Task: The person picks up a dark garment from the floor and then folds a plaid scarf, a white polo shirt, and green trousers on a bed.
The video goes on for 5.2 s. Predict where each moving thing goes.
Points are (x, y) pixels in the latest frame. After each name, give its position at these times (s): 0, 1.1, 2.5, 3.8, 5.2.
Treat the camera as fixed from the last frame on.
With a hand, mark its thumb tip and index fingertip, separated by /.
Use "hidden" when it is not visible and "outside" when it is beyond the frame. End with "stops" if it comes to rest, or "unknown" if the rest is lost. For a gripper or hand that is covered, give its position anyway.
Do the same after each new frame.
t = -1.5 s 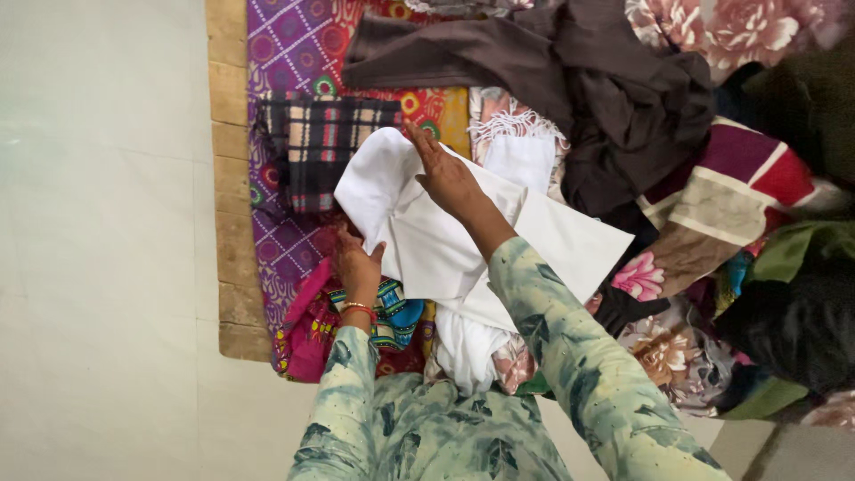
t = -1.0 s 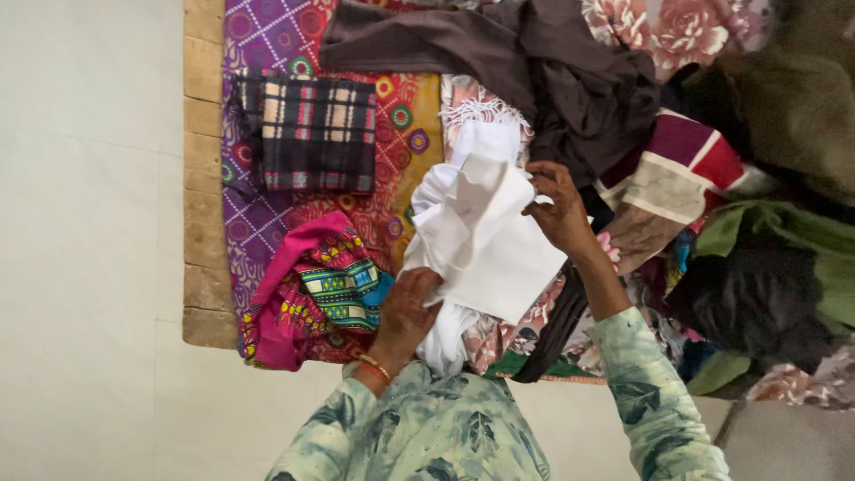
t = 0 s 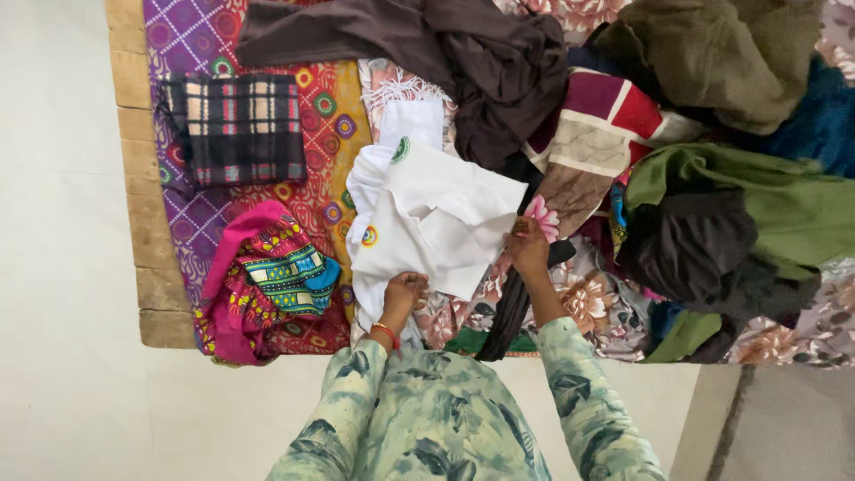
white polo shirt: (438, 223) (451, 221) (455, 220) (458, 222) (457, 207)
left hand: (426, 281)/(426, 281) (438, 229)/(446, 220) (464, 217)/(466, 208) (463, 243)/(473, 213) (433, 260)/(431, 252)
right hand: (505, 232)/(515, 220) (465, 271)/(476, 266) (503, 221)/(504, 204) (507, 255)/(494, 246) (491, 248)/(485, 242)

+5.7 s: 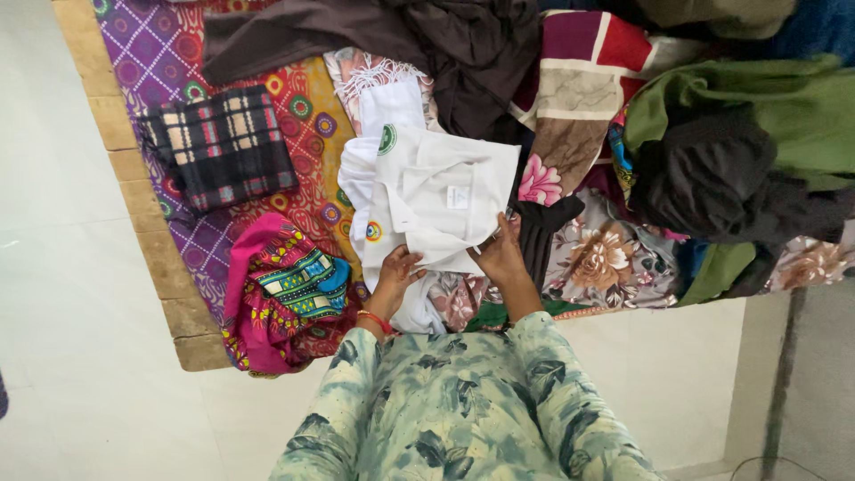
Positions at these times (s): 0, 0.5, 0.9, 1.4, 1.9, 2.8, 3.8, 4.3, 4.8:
left hand: (419, 261)/(419, 252) (421, 263)/(415, 252) (412, 252)/(396, 227) (437, 178)/(447, 148) (418, 184)/(431, 163) (406, 226)/(402, 226) (383, 233)/(365, 219) (381, 206)/(371, 186) (411, 146)/(408, 129)
right hand: (502, 215)/(486, 214) (486, 224)/(489, 215) (478, 234)/(488, 226) (471, 191)/(501, 180) (480, 216)/(494, 206) (437, 246)/(444, 235) (475, 218)/(499, 205) (497, 212)/(514, 188) (470, 161)/(475, 145)

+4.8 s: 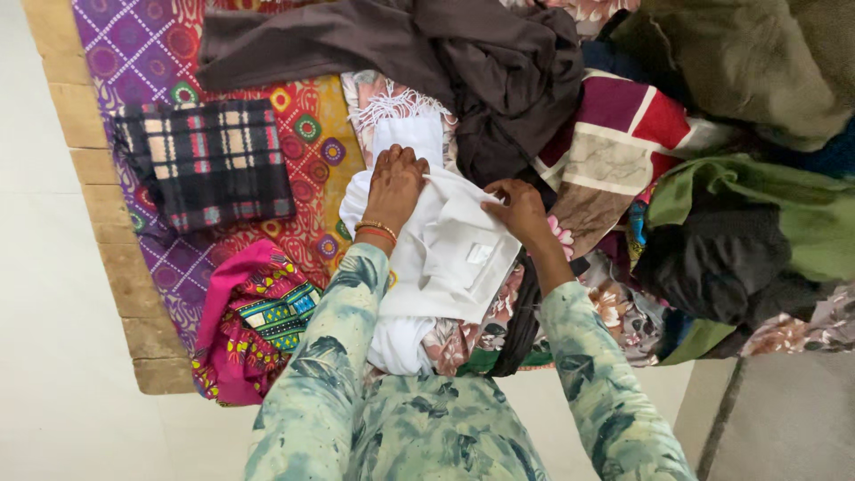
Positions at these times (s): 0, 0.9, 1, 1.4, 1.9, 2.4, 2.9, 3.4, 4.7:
white polo shirt: (448, 243) (449, 246) (448, 246) (455, 252) (462, 256) (430, 268) (139, 187) (148, 136) (183, 150)
left hand: (423, 180)/(424, 162) (422, 191)/(416, 164) (402, 209)/(388, 188) (400, 273)/(379, 254) (419, 271)/(401, 252) (395, 268)/(384, 243) (199, 213)/(170, 183) (202, 207)/(156, 191) (394, 287)/(403, 239)
right hand: (484, 203)/(490, 187) (504, 206)/(516, 198) (502, 230)/(524, 221) (495, 269)/(507, 269) (489, 272)/(504, 269) (502, 261)/(518, 245) (323, 178)/(298, 163) (287, 187)/(291, 167) (407, 275)/(410, 253)

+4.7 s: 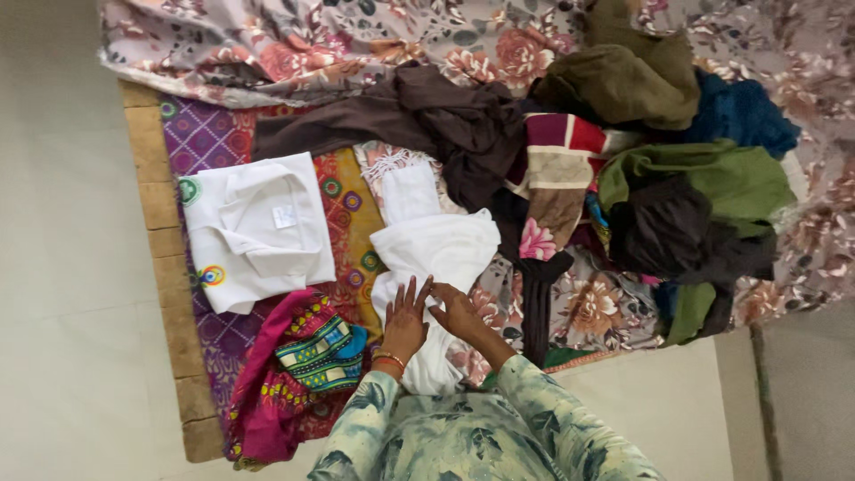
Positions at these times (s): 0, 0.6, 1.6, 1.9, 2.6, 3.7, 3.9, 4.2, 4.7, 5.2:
red, purple and beige patchwork cloth: (558, 171) (552, 167) (598, 241) (521, 257) (544, 271) (494, 357) stops
olive green garment: (708, 180) (708, 180) (708, 180) (708, 180) (685, 196) (560, 90) (487, 108) (455, 219) (451, 239) (438, 233)
left hand: (423, 321)/(424, 275) (412, 325)/(410, 294) (498, 282)/(501, 263) (447, 280)/(427, 257) (501, 295)/(458, 258) (319, 105)/(263, 57) (339, 143)/(296, 111) (381, 267)/(348, 242) (445, 320)/(417, 284) (472, 301)/(458, 269)
right hand: (432, 309)/(431, 290) (497, 259)/(507, 228) (537, 295)/(533, 284) (580, 239)/(595, 221) (580, 210)/(604, 179) outside (697, 189)/(699, 173) (504, 331)/(496, 322) (524, 277)/(541, 235) (481, 281)/(478, 268)

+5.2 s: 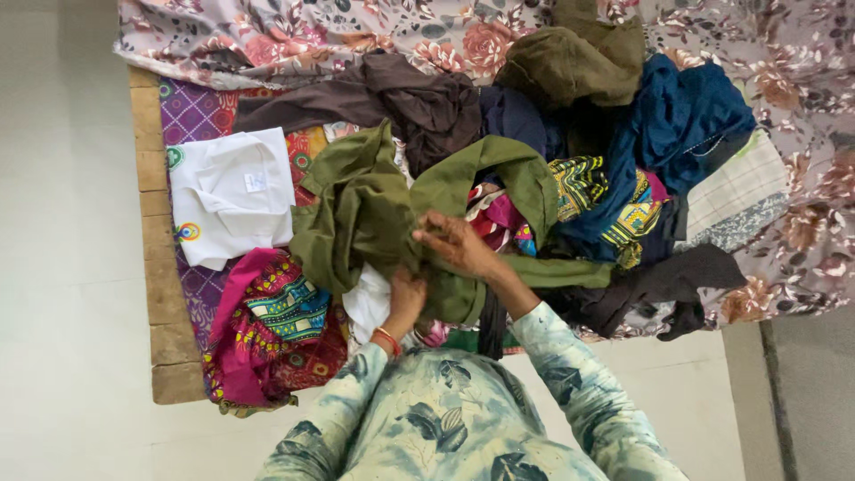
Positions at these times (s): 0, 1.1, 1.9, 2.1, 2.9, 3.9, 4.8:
olive green garment: (407, 220) (487, 175) (412, 214) (443, 215) (401, 205) (396, 170) (392, 151)
left hand: (433, 282)/(420, 250) (403, 230)/(389, 199) (289, 180)/(308, 162) (343, 203)/(336, 164) (313, 201)/(313, 169) (362, 197)/(301, 155) (364, 229)/(336, 190)
right hand: (420, 241)/(420, 232) (550, 142)/(554, 127) (515, 201)/(510, 204) (535, 158)/(533, 150) (488, 209)/(477, 200) (536, 120)/(547, 82) (463, 175)/(481, 132)

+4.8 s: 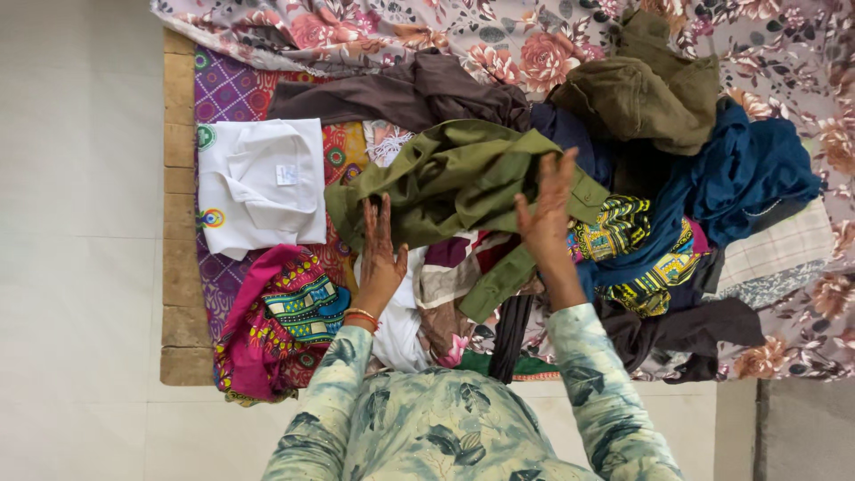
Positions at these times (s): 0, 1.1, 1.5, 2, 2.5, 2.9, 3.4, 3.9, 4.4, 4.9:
olive green garment: (461, 184) (433, 187) (442, 174) (441, 196) (437, 204) (458, 206) (493, 202) (481, 220) (560, 158) (498, 163)
left hand: (404, 243)/(384, 203) (424, 265)/(420, 248) (398, 260)/(384, 239) (395, 285)/(412, 271) (373, 253)/(369, 229) (343, 202)/(344, 198) (393, 225)/(355, 206) (419, 249)/(380, 209) (355, 94)/(345, 70) (304, 214)/(306, 200)
right hand: (517, 202)/(547, 164) (506, 241)/(511, 234) (466, 194)/(480, 154) (486, 212)/(486, 204) (481, 221)/(483, 211) (557, 217)/(562, 197) (623, 224)/(620, 208) (606, 301)/(577, 281) (793, 193)/(807, 165) (598, 289)/(593, 265)

